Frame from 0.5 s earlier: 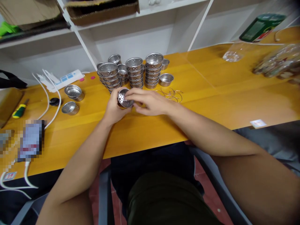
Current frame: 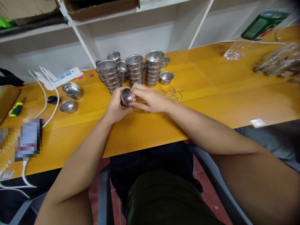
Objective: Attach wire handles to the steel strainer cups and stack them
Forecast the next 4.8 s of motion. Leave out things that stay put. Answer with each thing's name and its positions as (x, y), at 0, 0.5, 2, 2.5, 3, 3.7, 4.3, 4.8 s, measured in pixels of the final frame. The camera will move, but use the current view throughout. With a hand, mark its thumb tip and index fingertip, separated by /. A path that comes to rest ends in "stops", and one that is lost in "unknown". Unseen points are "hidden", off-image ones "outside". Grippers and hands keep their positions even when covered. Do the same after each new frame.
perforated steel strainer cup: (127, 97) (127, 97) (107, 67) stops
perforated steel strainer cup: (71, 89) (71, 89) (71, 89) (70, 88) (82, 90) (99, 91) (129, 92) (129, 92)
left hand: (133, 106)/(129, 91) (136, 106)/(122, 89) (88, 94)/(72, 86) (97, 94)/(87, 88) (96, 96)/(89, 90) unknown
right hand: (129, 106)/(134, 104) (135, 103)/(143, 100) (159, 81)/(163, 69) (157, 78)/(160, 70) (157, 78)/(161, 70) (157, 78)/(161, 71) (144, 80)/(138, 76) (129, 105)/(116, 92)

